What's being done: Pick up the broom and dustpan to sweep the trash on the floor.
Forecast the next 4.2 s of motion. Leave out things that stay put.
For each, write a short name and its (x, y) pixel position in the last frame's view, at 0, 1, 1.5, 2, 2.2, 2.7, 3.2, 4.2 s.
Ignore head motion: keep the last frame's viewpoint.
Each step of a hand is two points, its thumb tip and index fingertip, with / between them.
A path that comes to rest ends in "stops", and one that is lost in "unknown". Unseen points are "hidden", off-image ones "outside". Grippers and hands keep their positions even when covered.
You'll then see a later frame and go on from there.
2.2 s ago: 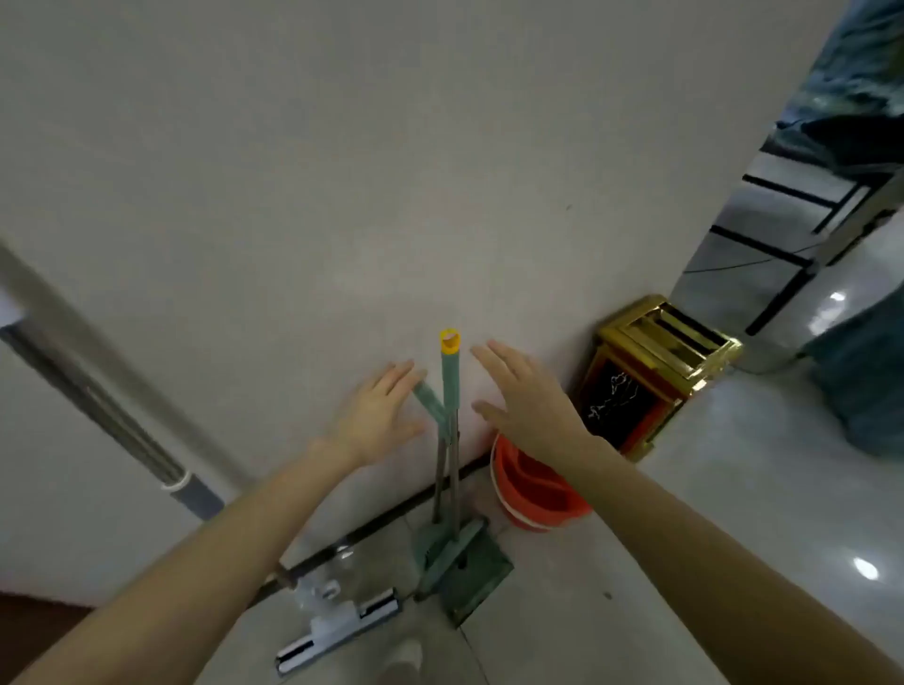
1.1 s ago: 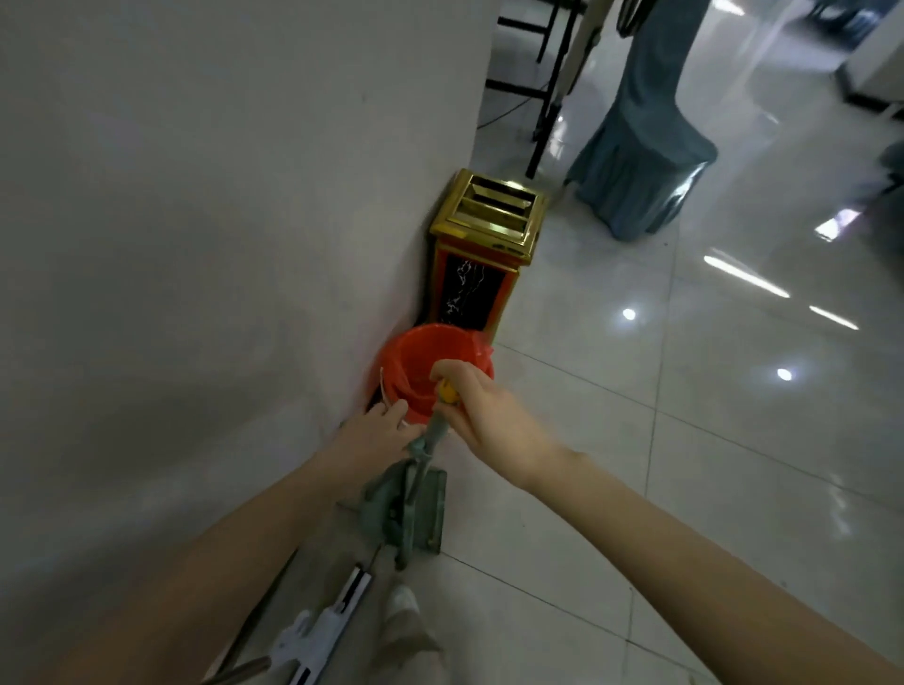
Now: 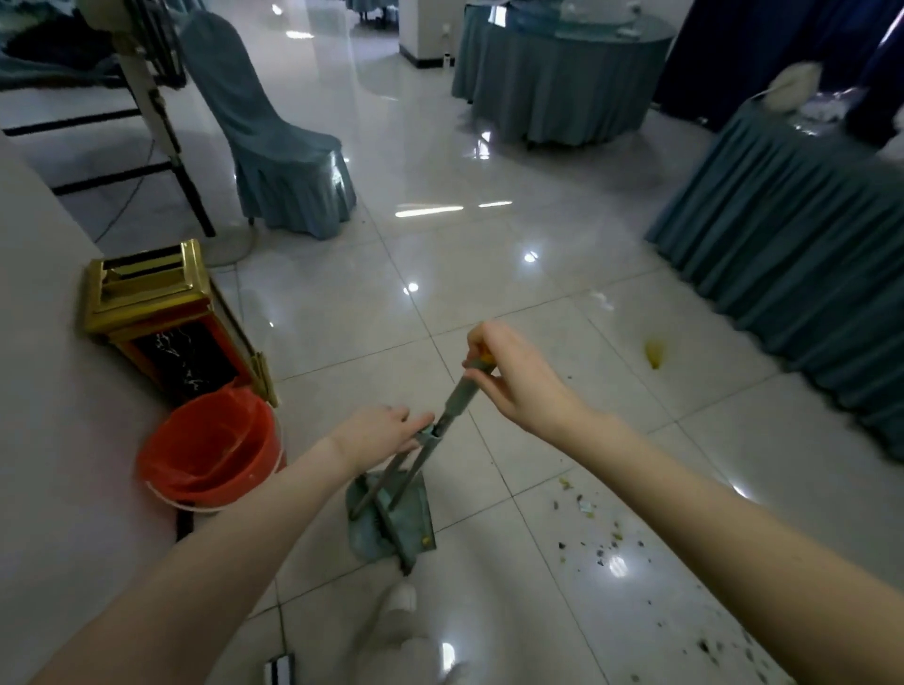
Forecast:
green broom with metal handle: (420, 460) (508, 397) (494, 425) (505, 466) (510, 490) (522, 498) (555, 411) (558, 381)
green long-handled dustpan: (390, 514) (453, 471) (453, 486) (449, 495) (447, 498) (453, 507) (486, 463) (492, 431)
left hand: (423, 434)/(435, 405) (423, 378)/(439, 364) (412, 434)/(434, 405) (427, 452)/(435, 438) (430, 488)/(438, 459) (448, 505)/(458, 476) (474, 404)/(479, 383) (494, 334)/(501, 320)
right hand: (467, 370)/(470, 355) (513, 417)/(494, 396) (490, 447)/(488, 431) (501, 544)/(506, 516) (506, 594)/(514, 568) (543, 634)/(542, 611) (589, 508)/(587, 500) (569, 434)/(567, 427)

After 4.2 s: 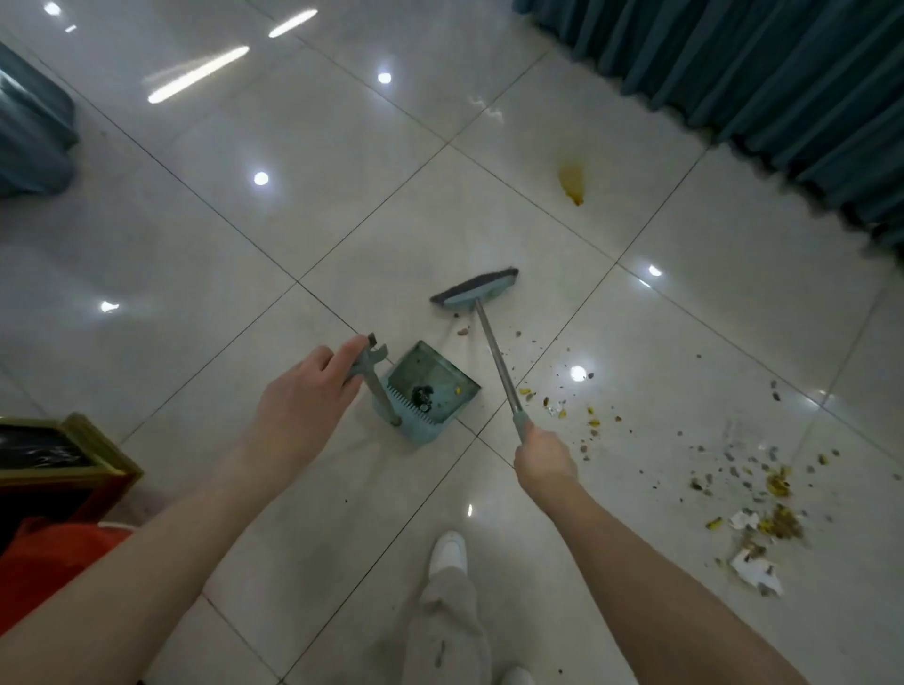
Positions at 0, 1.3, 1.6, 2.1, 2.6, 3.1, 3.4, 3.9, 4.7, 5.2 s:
green broom with metal handle: (486, 325) (567, 408) (611, 462) (676, 360) (713, 415) (741, 514) (833, 456) (898, 407) outside outside
green long-handled dustpan: (425, 393) (469, 446) (499, 470) (617, 446) (691, 439) (686, 524) (763, 514) outside (900, 432) outside
left hand: (357, 376)/(357, 342) (394, 409)/(405, 373) (422, 406)/(434, 365) (533, 373)/(540, 335) (617, 378)/(623, 342) (632, 425)/(644, 384) (701, 407)/(714, 366) (856, 347)/(871, 315) (889, 324)/outside outside
right hand: (536, 445)/(527, 424) (652, 595)/(632, 548) (697, 676)/(683, 624) (737, 487)/(721, 457) (802, 590)/(770, 542) outside (889, 651)/(875, 609) outside outside outside

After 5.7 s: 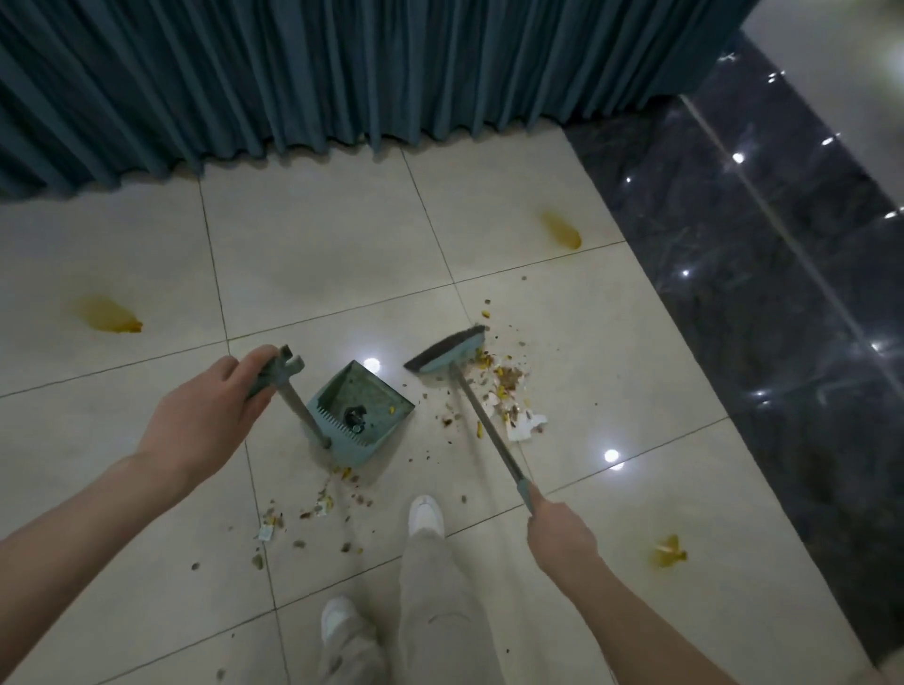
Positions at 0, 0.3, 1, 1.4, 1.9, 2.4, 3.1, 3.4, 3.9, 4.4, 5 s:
green broom with metal handle: (463, 383) (474, 444) (516, 278) (533, 255) (539, 359) (534, 482) (645, 350) (648, 369) (598, 491) (617, 503) (651, 461)
green long-handled dustpan: (355, 415) (353, 478) (427, 373) (461, 285) (452, 346) (433, 508) (568, 417) (589, 386) (518, 452) (490, 533) (544, 443)
left hand: (268, 387)/(268, 349) (263, 420)/(265, 380) (335, 313)/(341, 281) (398, 252)/(405, 225) (387, 293)/(401, 263) (370, 410)/(383, 374) (489, 364)/(503, 336) (523, 339)/(535, 313) (456, 374)/(472, 342) (419, 411)/(437, 378) (464, 389)/(483, 362)
right hand: (544, 515)/(533, 492) (549, 590)/(543, 561) (566, 375)/(554, 361) (557, 327)/(548, 325) (563, 481)/(558, 461) (565, 623)/(561, 583) (654, 431)/(646, 415) (650, 461)/(641, 448) (596, 631)/(590, 598) (637, 660)/(629, 630) (641, 558)/(634, 553)

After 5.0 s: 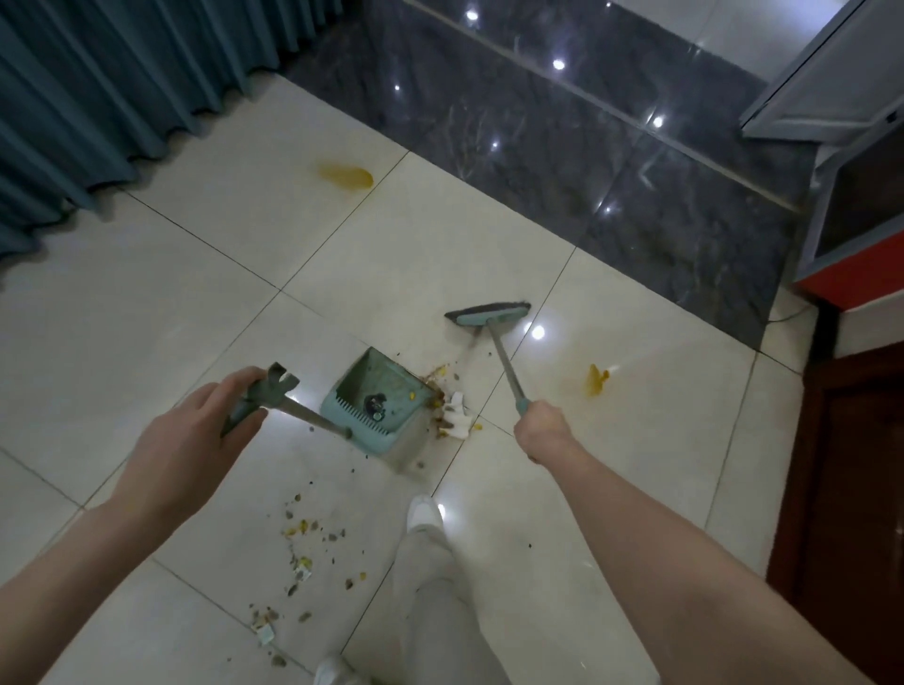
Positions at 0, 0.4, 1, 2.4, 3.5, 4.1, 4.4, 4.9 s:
green broom with metal handle: (497, 340) (458, 493) (429, 520) (189, 556) (66, 579) outside outside outside
green long-handled dustpan: (374, 403) (278, 546) outside outside outside outside outside outside
left hand: (258, 414)/(259, 375) (151, 545)/(150, 497) (48, 660)/(46, 610) outside outside outside outside outside
right hand: (533, 423)/(530, 421) (492, 630)/(487, 593) (476, 670)/(474, 617) outside outside outside outside outside

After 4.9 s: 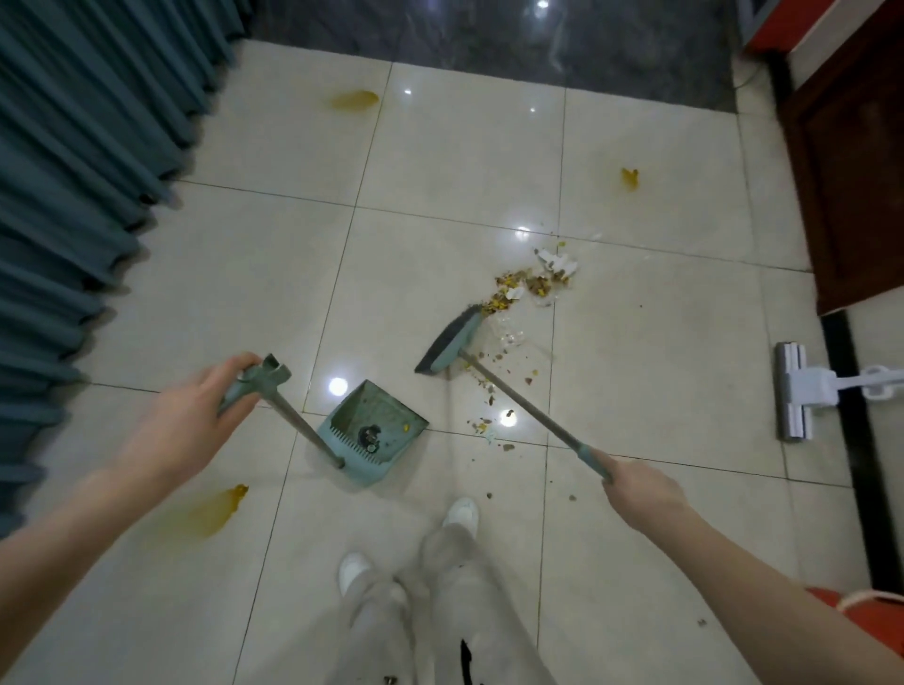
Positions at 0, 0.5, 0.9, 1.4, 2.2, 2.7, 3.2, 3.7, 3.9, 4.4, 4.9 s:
green broom with metal handle: (483, 370) (506, 330) (508, 189) (501, 191) (515, 163) (570, 118) (547, 178) (499, 143) (489, 94) (491, 107) (529, 196)
green long-handled dustpan: (369, 434) (394, 365) (426, 211) (410, 126) (413, 148) (458, 117) (453, 87) (394, 76) (389, 73) (420, 55) (462, 47)
left hand: (255, 395)/(255, 362) (286, 314)/(288, 280) (329, 172)/(335, 145) (354, 91)/(363, 69) (368, 85)/(378, 66) (400, 55)/(411, 38) (415, 39)/(428, 24) (377, 11)/outside (372, 4)/outside outside outside
right hand: (611, 470)/(585, 446) (632, 454)/(619, 426) (559, 275)/(556, 265) (506, 276)/(505, 275) (521, 269)/(528, 260) (578, 180)/(576, 177) (538, 270)/(545, 261) (477, 215)/(486, 216) (480, 167)/(488, 166) (496, 183)/(498, 188) (509, 286)/(525, 283)

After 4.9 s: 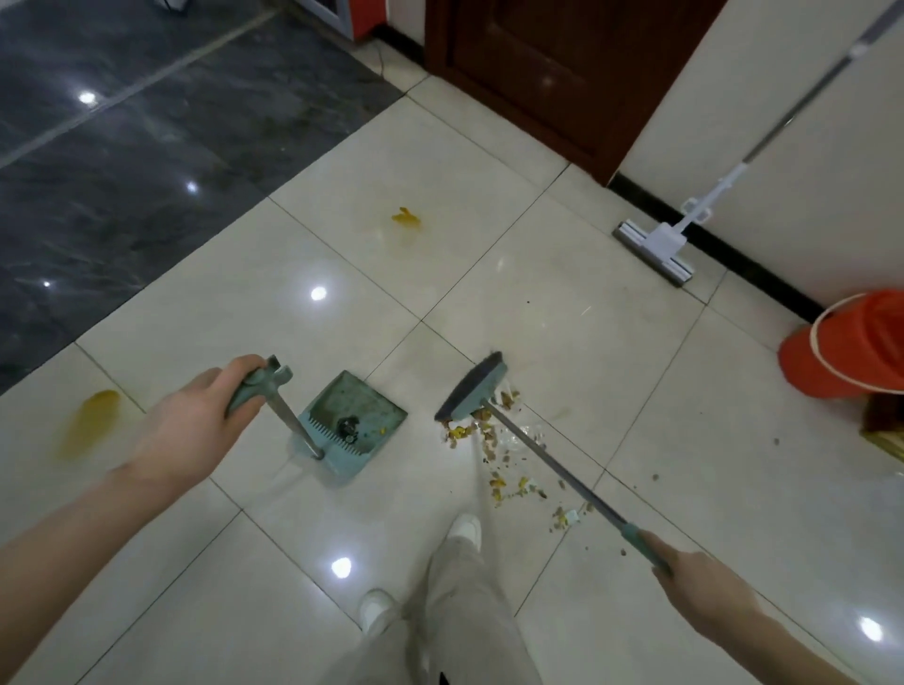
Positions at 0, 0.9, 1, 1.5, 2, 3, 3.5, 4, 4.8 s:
green broom with metal handle: (506, 421) (546, 211) (550, 222) (530, 307) (581, 311) (686, 366) (711, 332) (777, 335) (651, 422)
green long-handled dustpan: (347, 425) (453, 242) (451, 233) (434, 222) (493, 243) (637, 275) (661, 247) (702, 231) (670, 272)
left hand: (260, 400)/(260, 368) (389, 199)/(400, 177) (391, 192)/(402, 171) (405, 183)/(420, 163) (473, 168)/(493, 148) (626, 198)/(645, 186) (659, 181)/(686, 172) (691, 180)/(714, 179) (704, 214)/(733, 211)
right hand: (651, 556)/(635, 521) (570, 281)/(572, 275) (559, 285)/(561, 280) (536, 441)/(543, 413) (592, 449)/(599, 437) (672, 497)/(675, 485) (672, 451)/(676, 446) (730, 379)/(732, 382) (551, 485)/(569, 491)

